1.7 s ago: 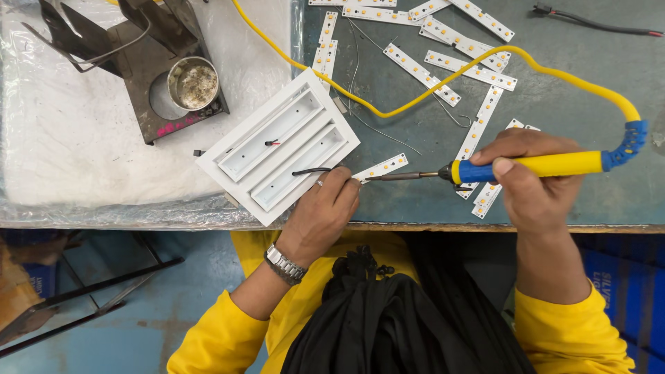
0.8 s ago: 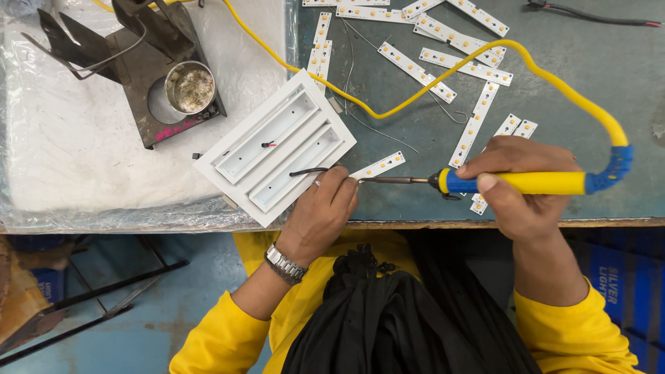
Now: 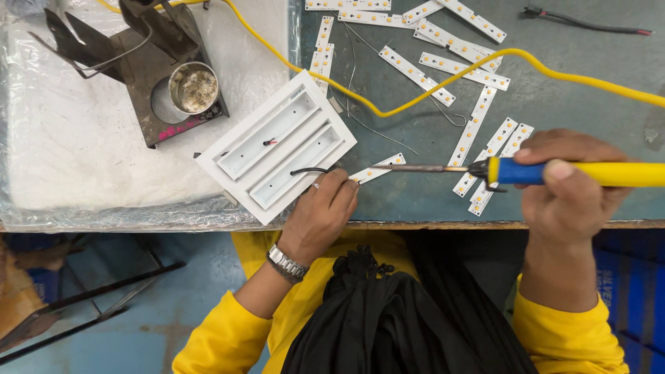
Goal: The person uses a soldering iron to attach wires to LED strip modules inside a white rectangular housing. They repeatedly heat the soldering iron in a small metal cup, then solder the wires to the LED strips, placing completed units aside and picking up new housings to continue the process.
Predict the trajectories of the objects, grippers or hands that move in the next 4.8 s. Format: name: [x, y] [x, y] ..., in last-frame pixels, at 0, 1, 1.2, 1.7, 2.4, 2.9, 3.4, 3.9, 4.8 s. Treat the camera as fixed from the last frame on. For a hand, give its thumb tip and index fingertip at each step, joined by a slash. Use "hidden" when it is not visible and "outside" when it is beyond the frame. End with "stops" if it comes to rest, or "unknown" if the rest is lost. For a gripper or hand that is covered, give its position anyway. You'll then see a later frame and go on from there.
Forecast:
yellow and blue soldering iron: [540, 171] [428, 190] [396, 189] [341, 156] [374, 143] [392, 156] [379, 157] [374, 155] [379, 165]
white LED strip: [374, 170] [326, 227] [325, 228] [324, 222] [330, 218] [340, 185] [341, 185] [343, 183] [342, 191]
left hand: [352, 193]/[351, 182] [316, 220]/[311, 215] [312, 217]/[306, 214] [315, 214]/[312, 212] [325, 212]/[320, 207] [328, 190]/[334, 182] [328, 192]/[330, 186] [326, 193]/[324, 184] [324, 199]/[323, 196]
right hand: [560, 170]/[553, 160] [416, 214]/[428, 174] [385, 210]/[391, 177] [326, 180]/[326, 164] [352, 167]/[361, 154] [369, 182]/[374, 162] [363, 189]/[360, 168] [362, 183]/[355, 165] [362, 189]/[362, 174]

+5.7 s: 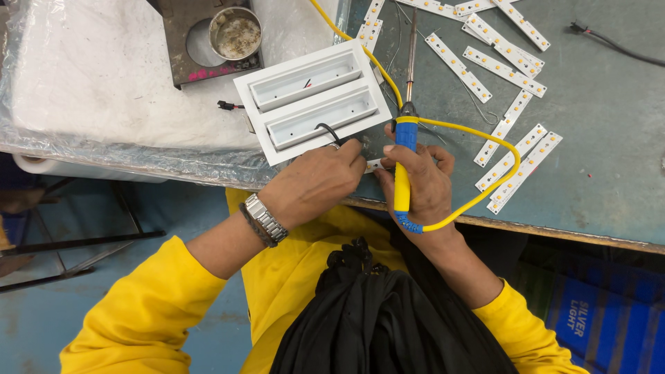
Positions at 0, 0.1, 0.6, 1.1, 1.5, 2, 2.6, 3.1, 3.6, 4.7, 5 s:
yellow and blue soldering iron: [405, 148] [405, 149] [482, 167] [547, 223] [478, 209] [466, 203] [466, 219] [489, 218] [502, 219] [510, 222] [513, 230]
right hand: [380, 172]/[391, 151] [379, 172]/[389, 151] [455, 181]/[472, 156] [584, 232]/[579, 220] [486, 201]/[471, 197] [473, 197]/[460, 191] [467, 213]/[456, 207] [494, 213]/[479, 204] [513, 219]/[500, 206] [527, 229]/[526, 214] [531, 234]/[520, 222]

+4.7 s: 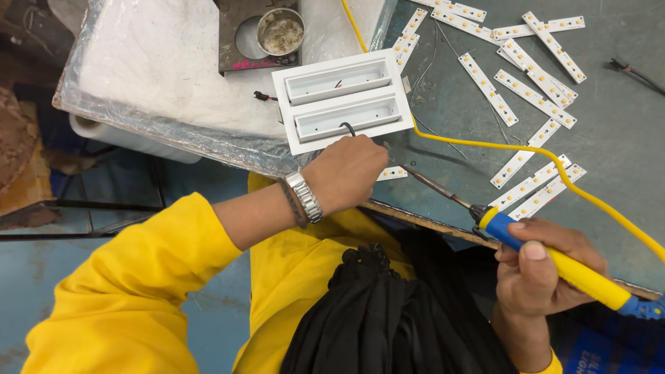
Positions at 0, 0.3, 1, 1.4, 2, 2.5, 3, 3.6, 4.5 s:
yellow and blue soldering iron: [519, 239] [522, 247] [535, 252] [550, 247] [532, 242] [535, 247] [530, 242] [524, 248] [516, 245]
white LED strip: [381, 175] [378, 173] [386, 162] [398, 156] [365, 184] [363, 184] [365, 176] [360, 175] [358, 177]
left hand: [361, 174]/[364, 173] [364, 173]/[365, 170] [362, 188]/[354, 165] [396, 171]/[382, 148] [356, 193]/[358, 168] [361, 179]/[352, 173] [358, 166]/[355, 160] [354, 170]/[348, 163] [351, 171]/[346, 169]
right hand: [536, 247]/[538, 234] [540, 252]/[531, 241] [566, 264]/[564, 249] [581, 264]/[574, 241] [558, 260]/[554, 239] [559, 261]/[557, 241] [554, 260]/[553, 240] [548, 265]/[550, 245] [540, 259]/[530, 243]

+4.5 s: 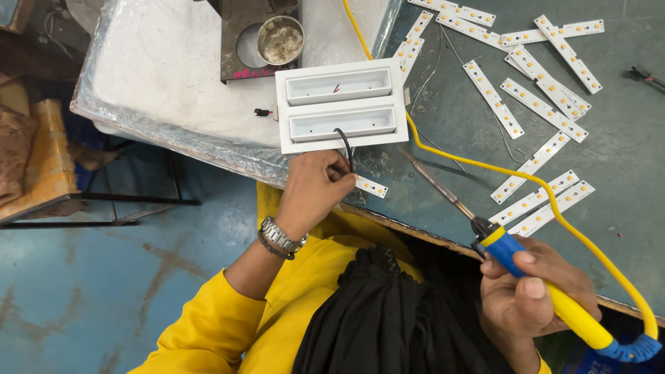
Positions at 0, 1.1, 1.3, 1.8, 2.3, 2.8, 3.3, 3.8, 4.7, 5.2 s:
yellow and blue soldering iron: [514, 260] [464, 244] [463, 245] [474, 250] [462, 246] [438, 259] [502, 256] [595, 255] [593, 263] [591, 260]
right hand: [536, 276]/[529, 257] [466, 243]/[459, 230] [465, 244]/[457, 231] [482, 253]/[472, 239] [468, 245]/[458, 237] [442, 255]/[436, 248] [518, 268]/[513, 254] [615, 262]/[598, 255] [617, 269]/[598, 257] [610, 265]/[595, 254]

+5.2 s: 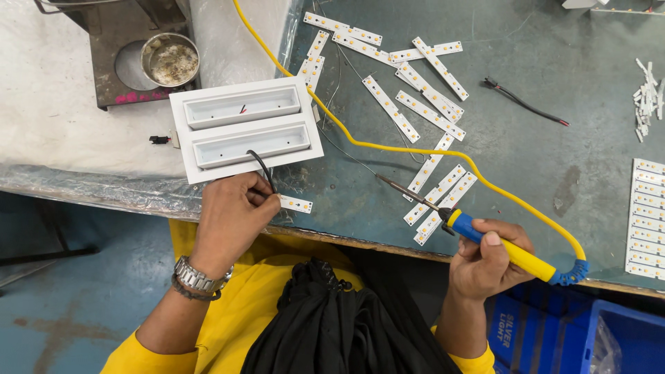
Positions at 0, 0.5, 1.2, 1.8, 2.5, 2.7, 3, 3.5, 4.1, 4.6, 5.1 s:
yellow and blue soldering iron: [480, 235] [496, 206] [495, 199] [419, 239] [401, 239] [399, 237] [403, 239] [402, 240] [401, 242] [409, 246] [406, 247]
white LED strip: [283, 202] [292, 198] [299, 196] [300, 197] [302, 198] stops
left hand: [276, 197]/[269, 195] [283, 193]/[276, 190] [290, 185]/[283, 182] [288, 192]/[283, 189] stops
right hand: [493, 236]/[483, 229] [535, 208]/[510, 202] [529, 195]/[508, 193] [435, 239]/[426, 227] [416, 240]/[408, 228] [415, 239]/[407, 227] [418, 241]/[412, 229] [416, 241]/[409, 230] [415, 245]/[409, 233] [422, 250]/[419, 236] [420, 250]/[413, 236]

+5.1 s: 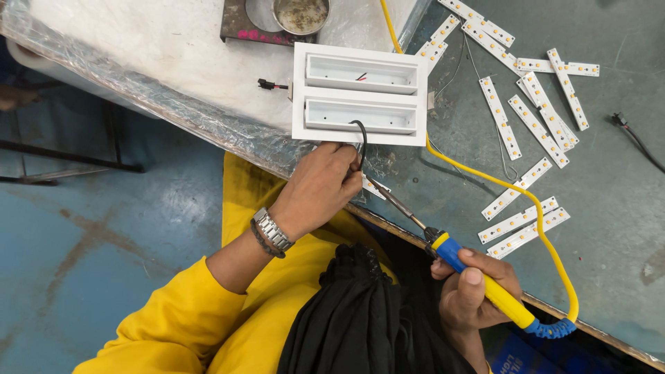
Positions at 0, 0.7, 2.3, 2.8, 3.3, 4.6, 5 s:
yellow and blue soldering iron: [459, 264] [546, 287] hidden outside stops
white LED strip: [366, 182] [373, 177] [384, 173] stops
white rectangular light housing with wires: [359, 95] [359, 95] [359, 95] [359, 95] [362, 107] [366, 102] [372, 106]
left hand: [357, 174]/[350, 168] [332, 173]/[344, 159] [293, 190]/[294, 174] [315, 154]/[305, 118] [353, 71]/[353, 69] [309, 12]/[317, 22] [306, 40]/[310, 48]
right hand: [475, 272]/[469, 255] [587, 302]/[565, 277] unknown

